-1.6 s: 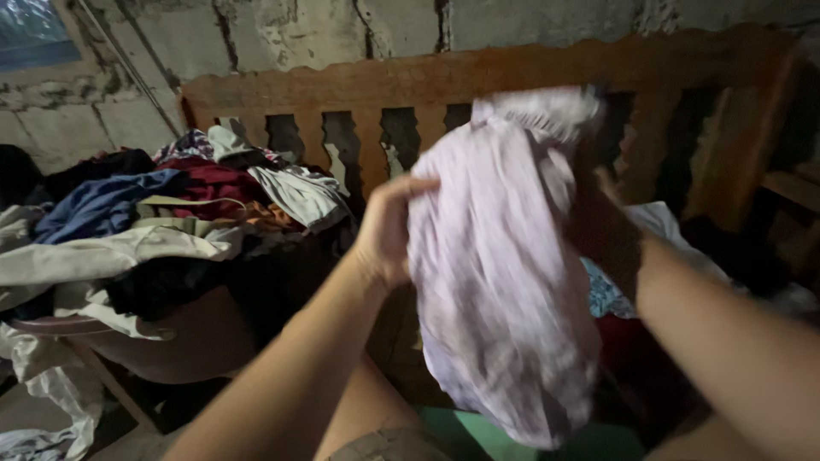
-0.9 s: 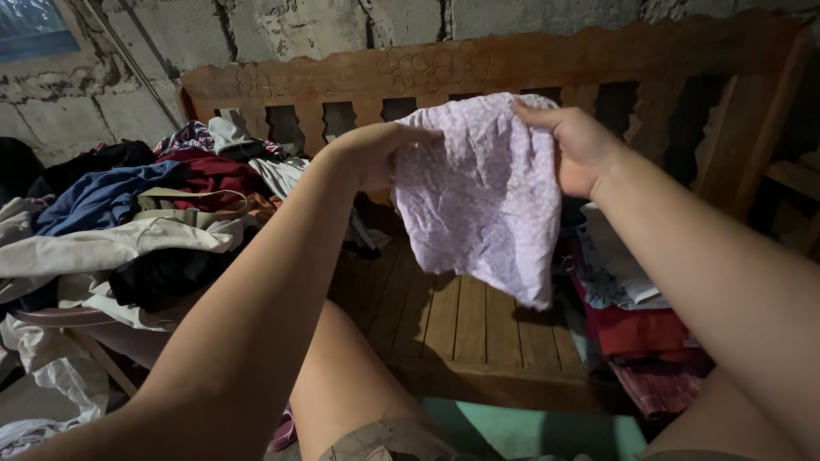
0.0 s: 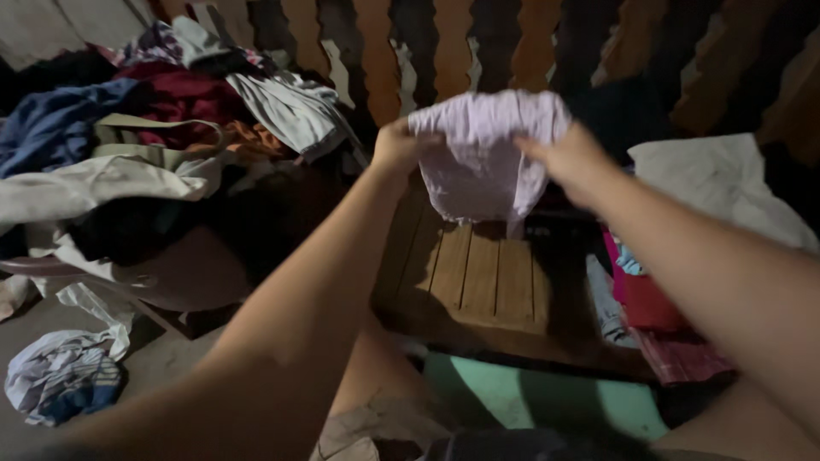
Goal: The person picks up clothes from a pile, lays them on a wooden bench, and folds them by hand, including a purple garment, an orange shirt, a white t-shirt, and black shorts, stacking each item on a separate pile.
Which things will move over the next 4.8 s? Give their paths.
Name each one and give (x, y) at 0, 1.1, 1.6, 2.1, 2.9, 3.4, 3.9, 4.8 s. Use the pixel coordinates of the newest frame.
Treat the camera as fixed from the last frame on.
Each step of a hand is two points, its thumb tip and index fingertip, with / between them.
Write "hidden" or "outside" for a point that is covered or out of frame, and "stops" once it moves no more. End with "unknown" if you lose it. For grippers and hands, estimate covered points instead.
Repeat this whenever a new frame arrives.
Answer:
light purple patterned garment: (484, 154) (482, 278) (479, 296) (480, 287) (470, 264) (470, 259) (484, 274) (472, 288)
left hand: (440, 148)/(436, 136) (463, 289)/(452, 306) (469, 309)/(471, 314) (471, 277)/(469, 292) (447, 296)/(437, 312) (451, 291)/(459, 303) (457, 295)/(451, 301) (474, 287)/(454, 263)
right hand: (520, 151)/(523, 142) (525, 277)/(504, 278) (498, 318)/(492, 315) (491, 290)/(485, 297) (497, 294)/(504, 299) (492, 321)/(470, 275) (490, 283)/(487, 270) (491, 310)/(493, 281)

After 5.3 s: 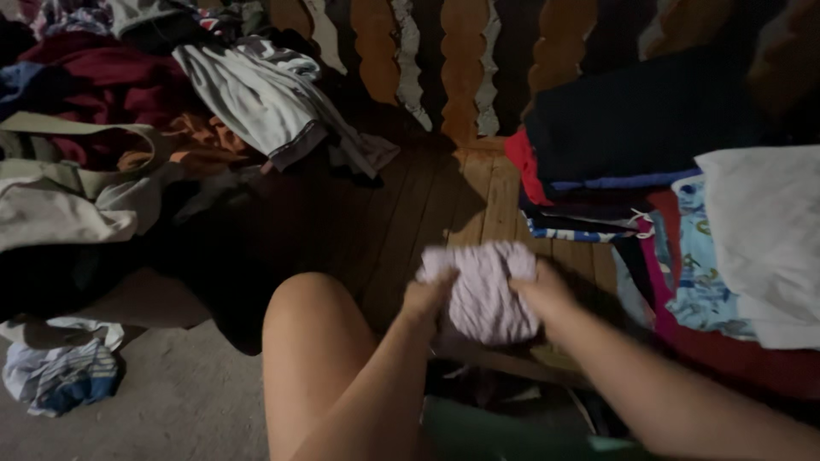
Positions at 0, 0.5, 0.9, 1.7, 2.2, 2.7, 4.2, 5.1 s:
light purple patterned garment: (484, 292) (651, 64) (640, 118) (619, 124) (662, 99) (644, 108) stops
orange shirt: (199, 145) (199, 145) (199, 145) (199, 145) (199, 145) (199, 145) (172, 129) (188, 133)
left hand: (451, 269)/(443, 277) (597, 42)/(571, 68) (602, 99)/(570, 113) (639, 155)/(637, 134) (551, 132)/(550, 128) (276, 128)/(257, 123) (200, 138)/(179, 128) (223, 154)/(209, 160)
right hand: (509, 281)/(515, 265) (724, 64)/(765, 35) (676, 101)/(686, 74) (666, 122)/(687, 101) (559, 130)/(570, 112) (427, 158)/(422, 156) (281, 180)/(280, 202) (316, 178)/(309, 206)

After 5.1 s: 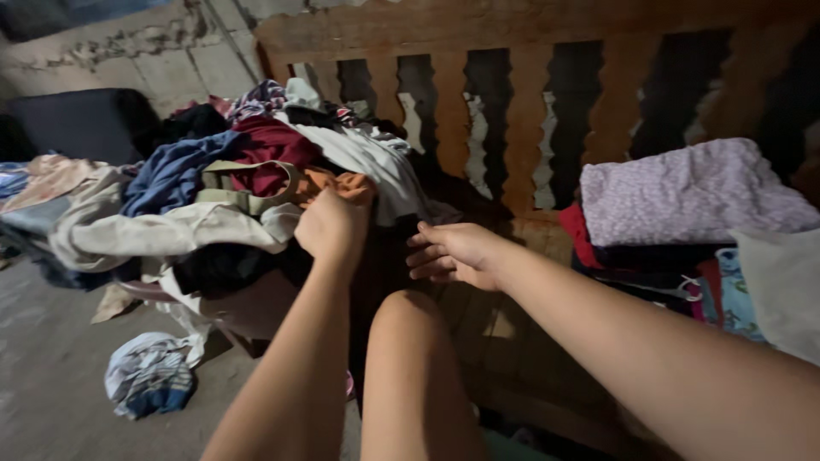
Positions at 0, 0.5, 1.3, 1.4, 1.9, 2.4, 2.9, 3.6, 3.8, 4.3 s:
orange shirt: (333, 188) (382, 215) (551, 316) (556, 327) (575, 358) (617, 395) (617, 379) (586, 376) (595, 439) (615, 383)
left hand: (351, 204)/(339, 208) (446, 243)/(451, 253) (519, 235)/(537, 239) (541, 239)/(553, 242) (563, 294)/(589, 243) (600, 290)/(589, 315) (550, 287)/(581, 290) (625, 307)/(641, 304) (789, 372)/(800, 361) (660, 292)/(633, 290)
right hand: (419, 224)/(407, 246) (444, 217)/(442, 230) (615, 306)/(618, 299) (602, 313)/(595, 308) (606, 279)/(580, 272) (651, 260)/(609, 261) (767, 253)/(696, 267) (604, 289)/(591, 294) (650, 280)/(605, 278) (713, 233)/(661, 233)

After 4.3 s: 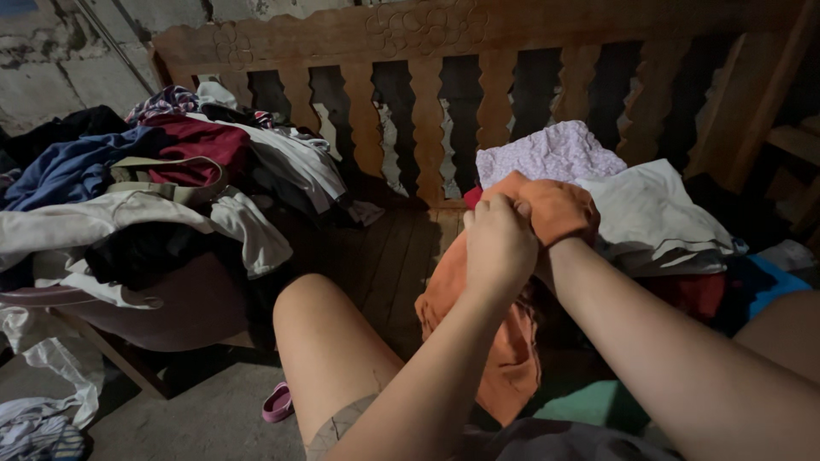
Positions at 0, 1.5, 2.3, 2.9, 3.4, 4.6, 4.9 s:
orange shirt: (510, 288) (566, 296) (459, 267) (496, 264) (475, 295) (480, 275) (471, 263)
left hand: (525, 209)/(511, 215) (534, 204)/(566, 196) (443, 196)/(457, 203) (404, 246)/(398, 252) (518, 228)/(523, 222) (427, 198)/(431, 201) (466, 190)/(459, 190)
right hand: (556, 175)/(528, 181) (536, 213)/(498, 223) (505, 246)/(499, 234) (571, 222)/(562, 216) (493, 253)/(485, 255) (542, 199)/(518, 199) (469, 268)/(469, 250)

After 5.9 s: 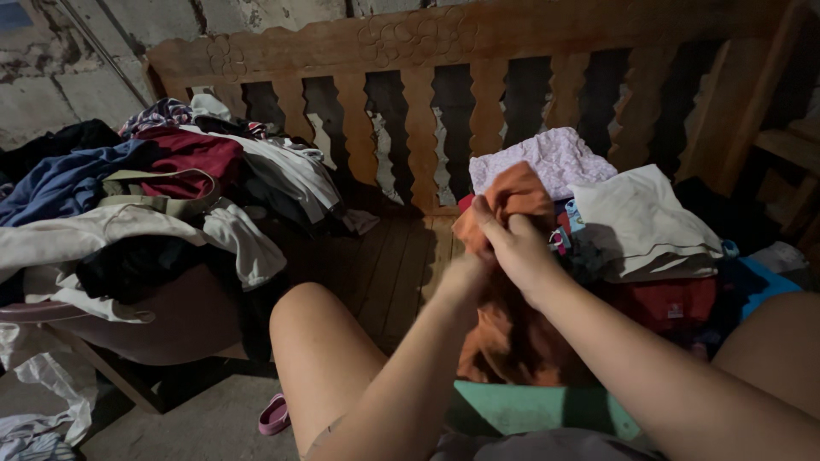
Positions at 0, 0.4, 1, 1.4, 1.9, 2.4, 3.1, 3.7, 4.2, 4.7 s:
orange shirt: (510, 288) (475, 291) (533, 276) (512, 278) (500, 307) (485, 282) (458, 278) (453, 262) (441, 276) (453, 244)
left hand: (488, 246)/(501, 252) (462, 248)/(457, 199) (452, 247)/(458, 269) (444, 211)/(456, 233) (545, 208)/(552, 200) (443, 184)/(453, 180) (460, 156)/(475, 165) (397, 153)/(386, 158) (374, 186)/(363, 174) (349, 136)/(340, 123)
right hand: (482, 210)/(485, 232) (511, 245)/(499, 221) (584, 192)/(561, 178) (575, 203)/(555, 192) (493, 212)/(485, 215) (507, 210)/(478, 205) (485, 189)/(461, 195) (527, 165)/(547, 176) (532, 203)/(549, 200) (575, 83)/(555, 83)

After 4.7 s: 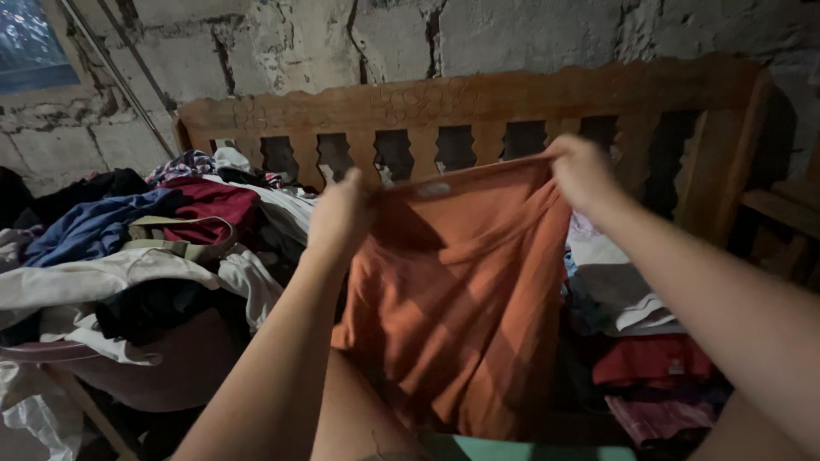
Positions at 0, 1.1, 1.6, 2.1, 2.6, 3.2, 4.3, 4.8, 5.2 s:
orange shirt: (455, 301) (482, 293) (453, 298) (452, 287) (462, 299) (437, 296) (481, 273) (490, 290) (498, 298)
left hand: (361, 199)/(353, 187) (479, 187)/(493, 195) (421, 173)/(441, 171) (437, 175)/(455, 173) (420, 201)/(435, 207) (434, 223)/(454, 225) (335, 154)/(327, 164) (360, 200)/(354, 198) (366, 275)/(356, 260)
right hand: (565, 159)/(547, 157) (500, 136)/(498, 143) (492, 218)/(486, 214) (474, 266)/(460, 273) (561, 181)/(519, 183) (502, 180)/(502, 193) (580, 121)/(578, 132) (571, 139)/(589, 149) (598, 140)/(614, 154)

